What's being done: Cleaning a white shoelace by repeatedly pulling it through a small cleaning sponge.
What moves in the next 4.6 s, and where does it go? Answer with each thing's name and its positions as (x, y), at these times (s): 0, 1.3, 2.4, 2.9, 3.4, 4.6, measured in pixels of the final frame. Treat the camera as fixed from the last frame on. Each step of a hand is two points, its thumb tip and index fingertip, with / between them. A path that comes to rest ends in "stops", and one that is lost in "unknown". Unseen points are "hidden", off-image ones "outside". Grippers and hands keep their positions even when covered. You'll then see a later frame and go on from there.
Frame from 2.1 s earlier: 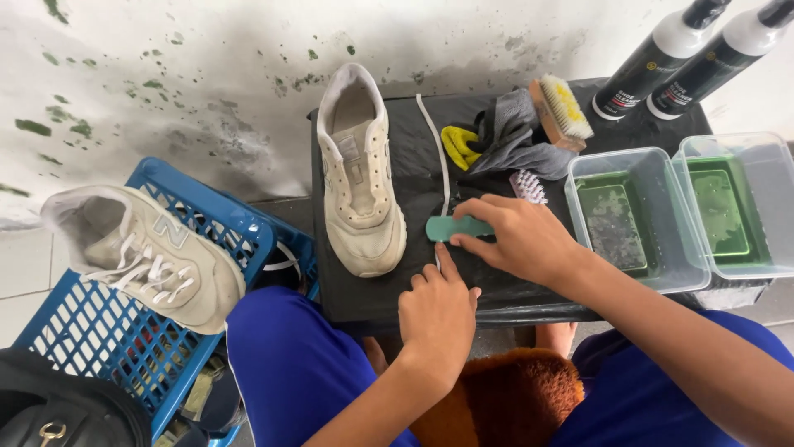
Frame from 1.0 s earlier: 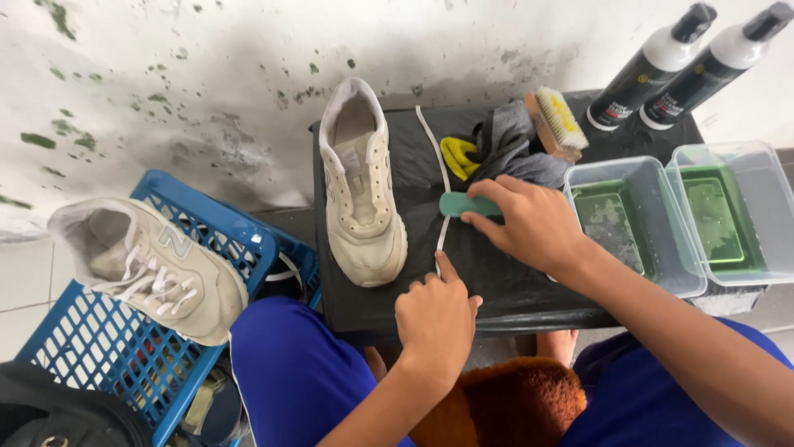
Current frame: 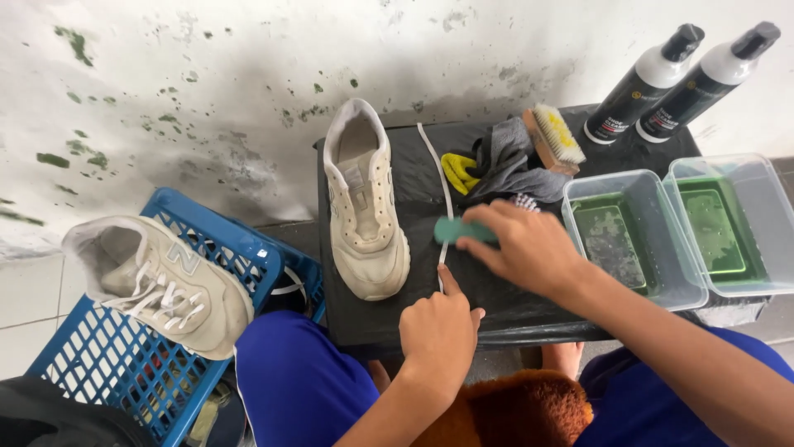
teal scrubbing brush: (465, 231) (463, 240) (461, 250) (470, 224) (461, 252) (471, 221)
right hand: (459, 244)/(466, 220) (457, 253)/(463, 228) (457, 265)/(461, 237) (465, 238)/(474, 213) (457, 266)/(461, 241) (464, 235)/(473, 210)

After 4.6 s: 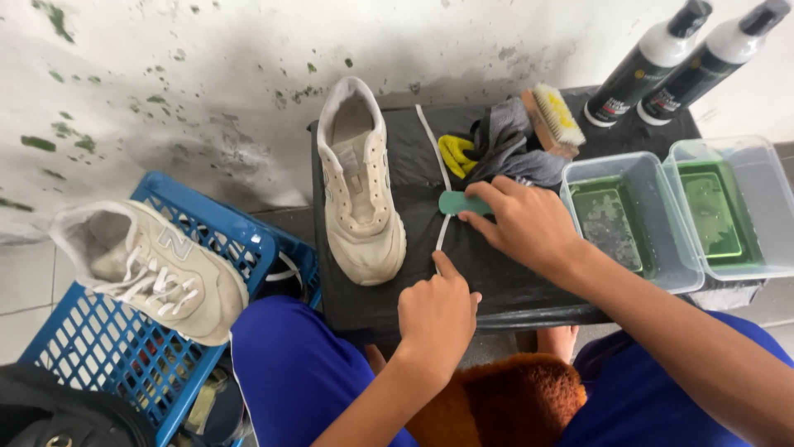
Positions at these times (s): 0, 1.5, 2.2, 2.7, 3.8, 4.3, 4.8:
teal scrubbing brush: (469, 204) (460, 235) (463, 227) (469, 207) (463, 231) (467, 211) (460, 220)
right hand: (462, 217)/(471, 192) (455, 249)/(458, 226) (457, 241)/(464, 217) (464, 221)/(473, 197) (455, 247)/(461, 224) (460, 223)/(468, 203) (453, 236)/(461, 212)

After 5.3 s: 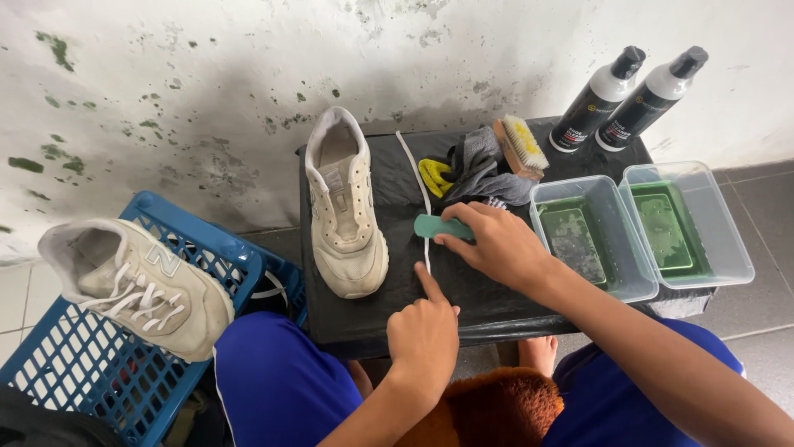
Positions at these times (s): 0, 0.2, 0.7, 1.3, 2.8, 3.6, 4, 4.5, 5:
teal scrubbing brush: (444, 227) (442, 238) (448, 225) (443, 229) (584, 222) (448, 247) (445, 243) (448, 219) (441, 247)
right hand: (439, 241)/(445, 220) (437, 250)/(442, 230) (443, 235)/(449, 215) (438, 241)/(441, 221) (575, 227)/(593, 218) (444, 258)/(447, 238) (441, 255)/(442, 238) (443, 230)/(445, 208) (438, 259)/(437, 240)

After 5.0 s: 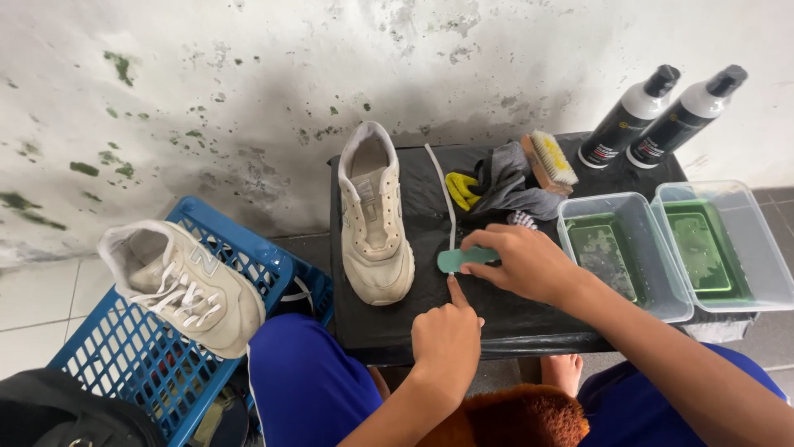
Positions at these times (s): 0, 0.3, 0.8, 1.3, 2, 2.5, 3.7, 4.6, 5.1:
teal scrubbing brush: (468, 258) (471, 247) (465, 263) (473, 250) (481, 241) (470, 267) (475, 261) (481, 233) (478, 238)
left hand: (478, 320)/(450, 277) (478, 321)/(450, 280) (476, 315)/(464, 323) (479, 319)/(461, 318) (477, 318)/(460, 311) (455, 327)/(456, 297) (460, 332)/(464, 332) (458, 334)/(464, 334) (458, 327)/(457, 312)
right hand: (464, 270)/(464, 251) (466, 258)/(468, 240) (462, 278)/(461, 259) (471, 264)/(471, 242) (481, 251)/(481, 227) (471, 278)/(468, 264) (474, 269)/(471, 255) (479, 243)/(482, 222) (475, 249)/(479, 229)

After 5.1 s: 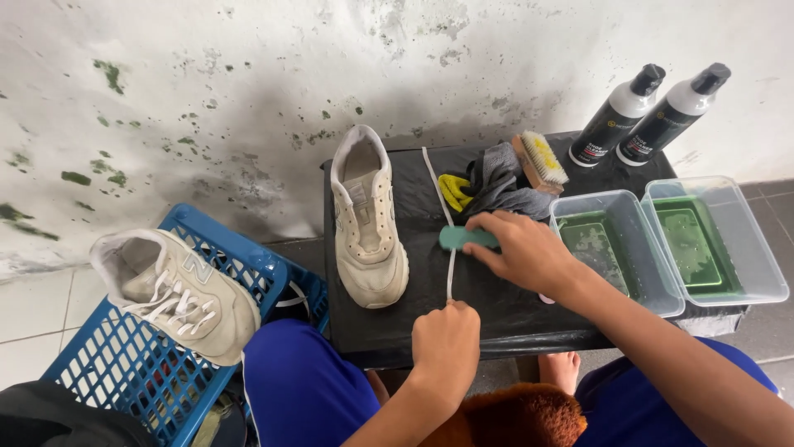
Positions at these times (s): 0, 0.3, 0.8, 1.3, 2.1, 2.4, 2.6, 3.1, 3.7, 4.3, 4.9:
teal scrubbing brush: (469, 238) (472, 247) (471, 239) (469, 237) (467, 245) (467, 262) (467, 239) (558, 211) (602, 220) (466, 253) (462, 256)
left hand: (453, 328)/(451, 313) (454, 337)/(448, 291) (470, 321)/(449, 286) (448, 343)/(449, 288) (451, 344)/(450, 288) (451, 338)/(449, 287) (456, 332)/(449, 288) (470, 324)/(451, 287) (464, 326)/(450, 286) (457, 333)/(450, 282) (455, 333)/(450, 283)
right hand: (467, 249)/(470, 229) (470, 257)/(468, 241) (470, 249)/(471, 227) (468, 247)/(469, 226) (465, 255)/(464, 238) (469, 274)/(465, 257) (464, 250)/(466, 226) (551, 225)/(560, 205) (595, 231)/(610, 216) (466, 262)/(464, 244) (462, 265)/(460, 247)

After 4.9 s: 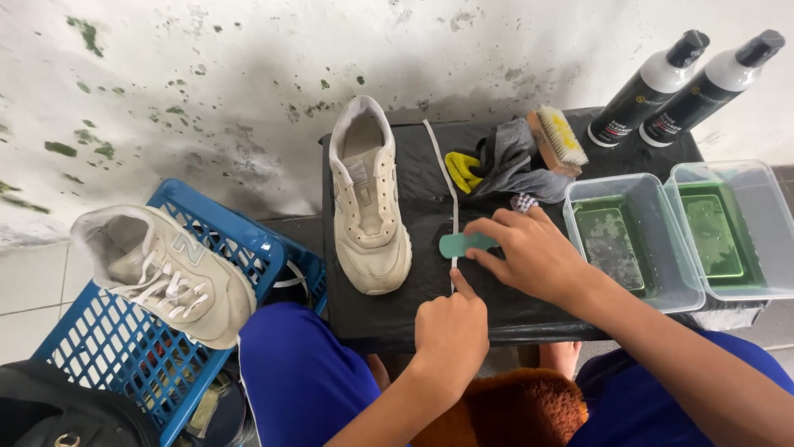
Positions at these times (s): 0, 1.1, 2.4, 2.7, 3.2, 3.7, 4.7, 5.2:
teal scrubbing brush: (470, 243) (476, 223) (475, 248) (486, 226) (638, 224) (596, 212) (472, 258) (472, 246)
right hand: (470, 253)/(468, 233) (475, 233)/(476, 211) (472, 259)/(470, 241) (482, 238)/(484, 216) (628, 231)/(640, 218) (587, 229)/(592, 204) (472, 271)/(466, 251) (470, 258)/(467, 238)

